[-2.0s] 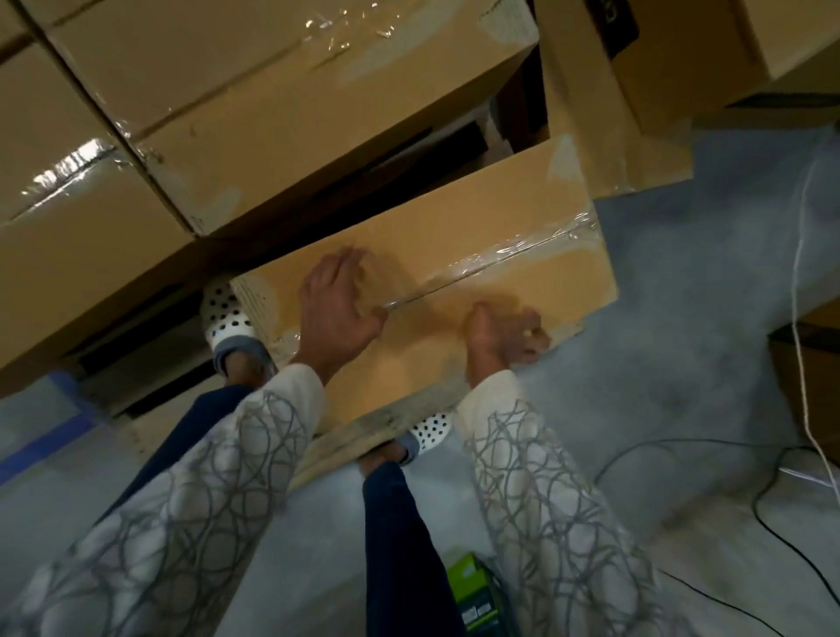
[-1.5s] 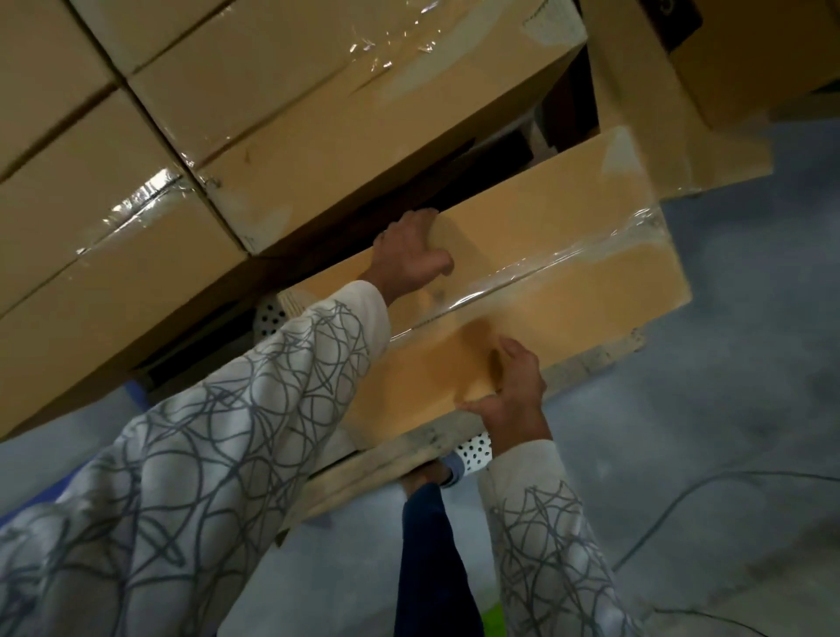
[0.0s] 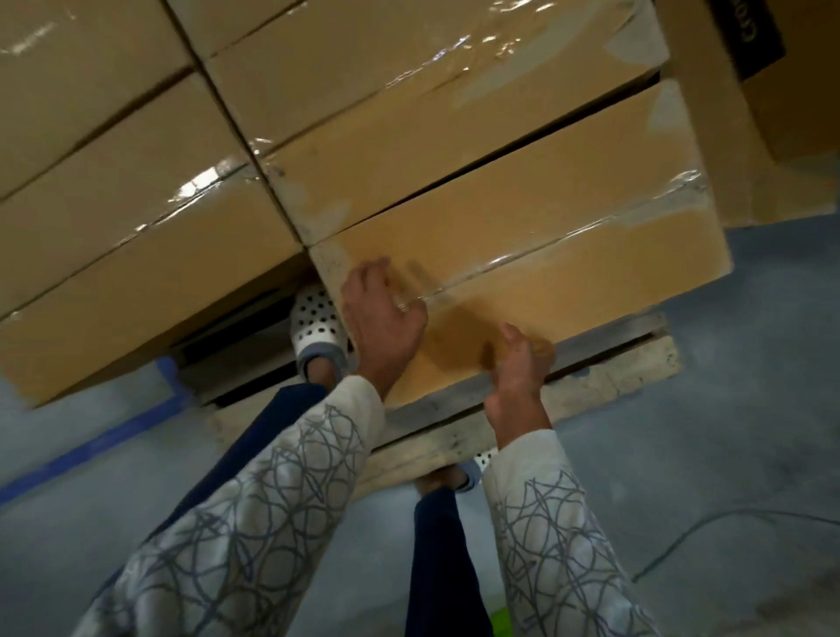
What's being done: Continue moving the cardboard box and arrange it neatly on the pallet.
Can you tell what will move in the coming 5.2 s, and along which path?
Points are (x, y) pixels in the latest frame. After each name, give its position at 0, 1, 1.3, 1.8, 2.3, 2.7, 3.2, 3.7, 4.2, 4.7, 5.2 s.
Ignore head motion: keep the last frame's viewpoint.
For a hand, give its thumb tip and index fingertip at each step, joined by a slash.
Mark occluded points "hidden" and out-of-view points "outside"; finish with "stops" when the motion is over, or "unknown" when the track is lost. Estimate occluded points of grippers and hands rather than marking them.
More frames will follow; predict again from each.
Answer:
taped cardboard box with scuffed corners: (518, 252) (494, 262) (532, 253) (541, 246) (521, 251) (497, 263) (526, 250) (501, 265) (488, 268) (510, 254) (511, 252)
left hand: (420, 305)/(389, 268) (609, 313)/(562, 251) (736, 300)/(716, 236) (707, 290)/(723, 227) (694, 281)/(730, 216) (686, 305)/(694, 225) (529, 325)/(467, 292) (584, 323)/(525, 290) (633, 300)/(644, 209) (571, 248)/(518, 210) (390, 247)/(326, 269)
right hand: (489, 320)/(525, 337) (649, 250)/(684, 244) (772, 236)/(777, 229) (682, 218)/(667, 240) (685, 218)/(709, 237) (721, 238)/(709, 268) (649, 280)/(704, 246) (626, 195)/(657, 152) (648, 163)/(686, 116) (628, 179)/(679, 116) (610, 159)/(667, 101)

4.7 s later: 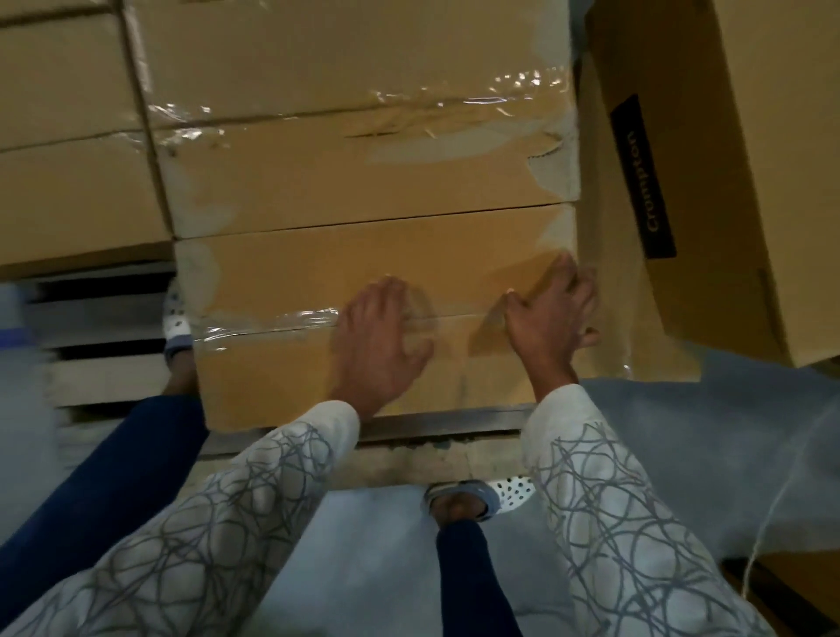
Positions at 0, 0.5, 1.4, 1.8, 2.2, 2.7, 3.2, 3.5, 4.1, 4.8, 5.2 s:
left hand: (430, 339)/(399, 283) (253, 273)/(192, 267) (262, 272)/(190, 257) (268, 275)/(199, 259) (274, 293)/(182, 259) (197, 391)/(119, 309) unknown
right hand: (510, 293)/(570, 254) (501, 267)/(565, 236) (493, 280)/(567, 235) (492, 275)/(566, 228) (487, 261)/(567, 227) (326, 389)/(399, 306) unknown

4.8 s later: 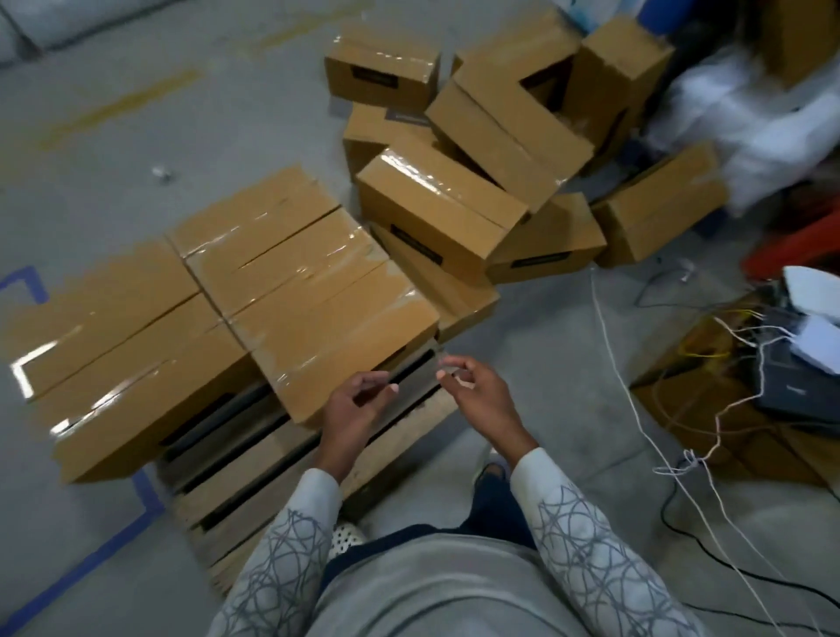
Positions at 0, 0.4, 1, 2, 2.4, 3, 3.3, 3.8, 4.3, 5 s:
Crompton cardboard box with shiny taped seam: (440, 210) (440, 210) (440, 210) (436, 202) (500, 230) (553, 393) (501, 435) (355, 523) (203, 599) outside
left hand: (393, 386)/(391, 374) (542, 288)/(537, 281) (510, 171)/(504, 171) (447, 195)/(433, 212) (476, 217)/(461, 240) (548, 365)/(524, 400) (506, 441)/(476, 494) (290, 563)/(243, 622) outside outside
right hand: (438, 373)/(440, 363) (595, 273)/(593, 268) (570, 144)/(565, 145) (457, 171)/(463, 169) (506, 171)/(509, 163) (584, 315)/(583, 322) (533, 364)/(524, 354) (375, 451)/(390, 428) (221, 545)/(254, 540) outside

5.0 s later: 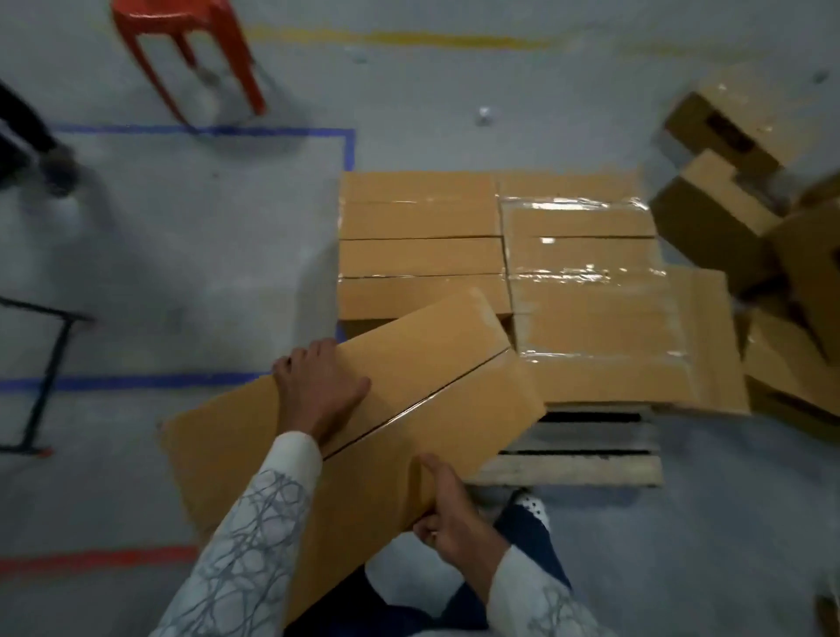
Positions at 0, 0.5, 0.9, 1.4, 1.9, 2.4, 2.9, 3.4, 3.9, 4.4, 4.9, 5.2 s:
Crompton cardboard box with shiny taped seam: (361, 440) (404, 405) (411, 383) (407, 374) (413, 376) (424, 361) (424, 358) (424, 356) (435, 358) (437, 358) (433, 355) (427, 356)
left hand: (364, 377)/(340, 350) (402, 368)/(396, 337) (391, 362)/(399, 342) (400, 371)/(403, 344) (420, 356)/(419, 334) (434, 338)/(431, 321) (418, 372)/(421, 349) (423, 359)/(426, 338) (469, 339)/(476, 313) (473, 336)/(475, 315) (455, 350)/(450, 327) (384, 368)/(362, 352)
right hand: (425, 458)/(418, 484) (422, 429)/(416, 446) (412, 401)/(413, 420) (413, 409)/(414, 420) (430, 397)/(435, 416) (441, 383)/(441, 398) (449, 394)/(452, 399) (452, 387)/(469, 404) (477, 390)/(488, 397) (481, 385)/(494, 400) (464, 379)/(503, 383) (425, 378)/(449, 362)

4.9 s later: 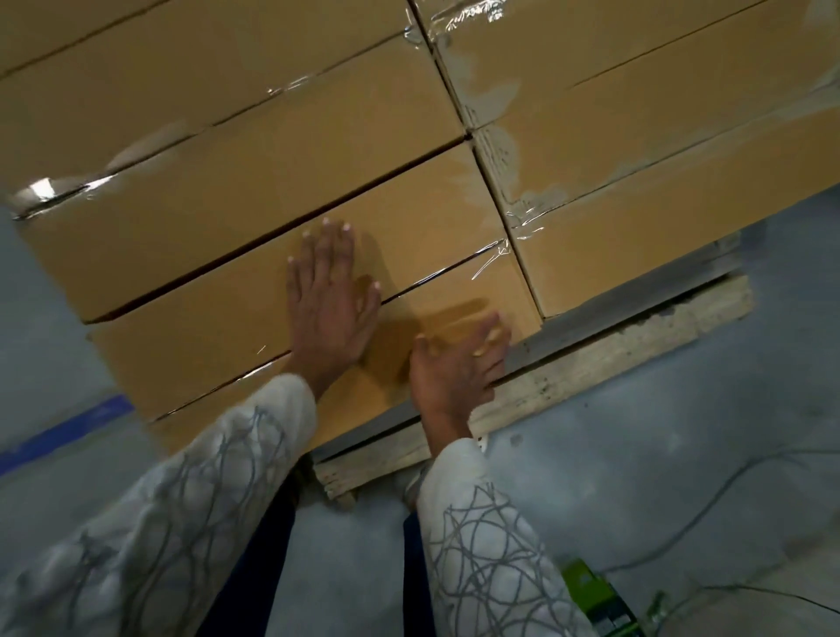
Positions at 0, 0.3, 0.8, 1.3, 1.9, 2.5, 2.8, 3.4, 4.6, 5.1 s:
Crompton cardboard box with shiny taped seam: (328, 328) (341, 325) (370, 318) (367, 317) (357, 319) (331, 325) (320, 324) (321, 321) (337, 263) (337, 263)
left hand: (374, 285)/(343, 233) (240, 397)/(180, 373) (157, 360)/(121, 362) (155, 361)/(111, 351) (164, 349)/(116, 331) (372, 427)/(369, 346) (378, 405)/(399, 338) (369, 405)/(400, 339) outside/(308, 617) outside
right hand: (419, 335)/(501, 311) (336, 379)/(373, 319) (204, 398)/(202, 336) (192, 433)/(194, 370) (216, 394)/(229, 333) (405, 368)/(466, 345) (449, 349)/(504, 328) (446, 345)/(505, 317) outside/(465, 600) unknown

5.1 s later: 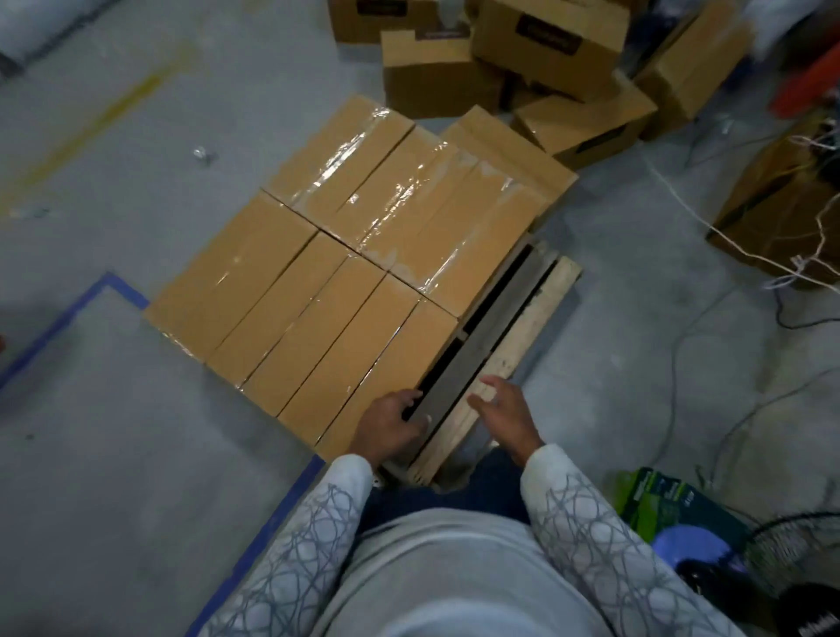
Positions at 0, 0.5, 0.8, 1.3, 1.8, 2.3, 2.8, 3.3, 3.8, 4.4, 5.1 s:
Crompton cardboard box with loose flap seam: (551, 37) (551, 37) (551, 37) (551, 37) (551, 37) (551, 37) (551, 37) (551, 37) (551, 37) (565, 19) (672, 77)
left hand: (428, 421)/(420, 397) (598, 329)/(595, 336) (714, 230)/(689, 240) (804, 162)/(789, 173) outside/(825, 86) outside/(823, 1) outside outside outside/(600, 1) outside/(569, 15) (736, 30)/(716, 84)
right hand: (461, 394)/(475, 381) (657, 330)/(649, 323) (779, 276)/(776, 270) (839, 186)/(815, 186) outside outside outside outside outside outside (746, 17)/outside

